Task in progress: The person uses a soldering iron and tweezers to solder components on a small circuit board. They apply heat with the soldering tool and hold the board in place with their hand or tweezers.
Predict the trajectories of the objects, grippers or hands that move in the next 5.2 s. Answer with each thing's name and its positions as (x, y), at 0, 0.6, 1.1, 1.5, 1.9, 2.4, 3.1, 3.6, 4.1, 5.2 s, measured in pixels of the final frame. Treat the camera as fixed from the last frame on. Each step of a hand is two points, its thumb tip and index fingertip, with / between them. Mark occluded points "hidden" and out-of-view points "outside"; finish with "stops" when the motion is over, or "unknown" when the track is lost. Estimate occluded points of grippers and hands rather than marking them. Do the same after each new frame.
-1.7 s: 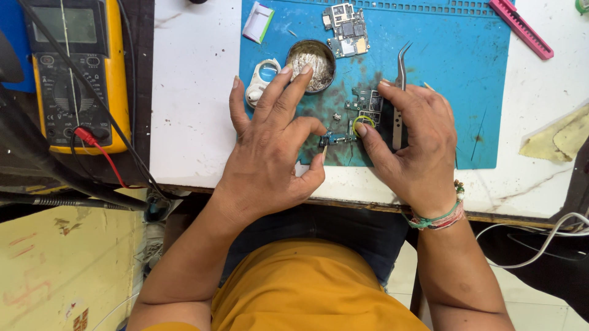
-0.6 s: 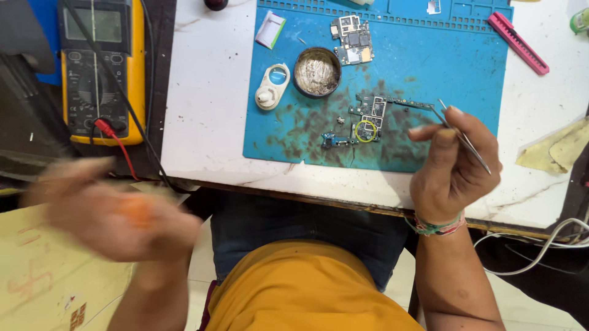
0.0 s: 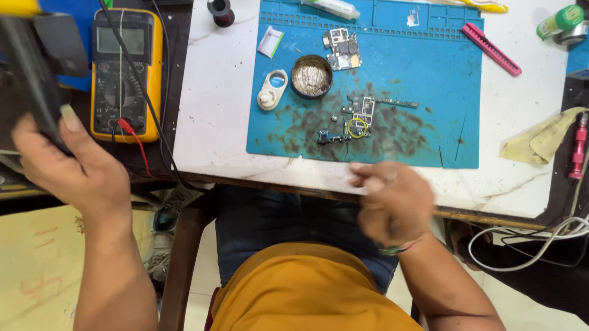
curved metal tweezers: (372, 142) (273, 160) (278, 193) (433, 79) (397, 112) (394, 122) (399, 120) (400, 128) stops
black hot air soldering gun with yellow collar: (32, 69) (307, 142) (262, 165) (276, 25) (281, 8) (281, 16) (282, 16) (298, 18) stops
left hand: (70, 115)/(56, 114) (262, 222)/(242, 195) (224, 219)/(208, 173) outside outside outside/(302, 11) outside/(307, 15) outside/(322, 28) outside/(335, 40) outside/(341, 27)
right hand: (372, 183)/(371, 185) (278, 171)/(259, 167) (289, 211)/(276, 195) (408, 84)/(401, 70) (373, 118)/(374, 101) (372, 130)/(373, 115) (379, 131)/(377, 116) (384, 146)/(380, 130) stops

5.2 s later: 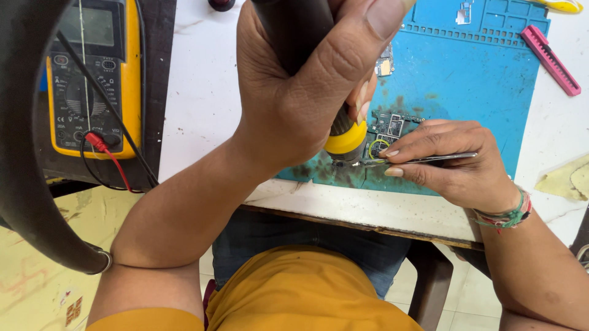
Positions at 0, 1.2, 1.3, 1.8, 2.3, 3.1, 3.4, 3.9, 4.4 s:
left hand: (383, 22)/(375, 73) (380, 23)/(372, 76) (382, 22)/(372, 78) (384, 19)/(371, 74) (386, 20)/(367, 84) (384, 22)/(374, 69) (377, 25)/(362, 77) (374, 22)/(353, 83) (386, 12)/(357, 85)

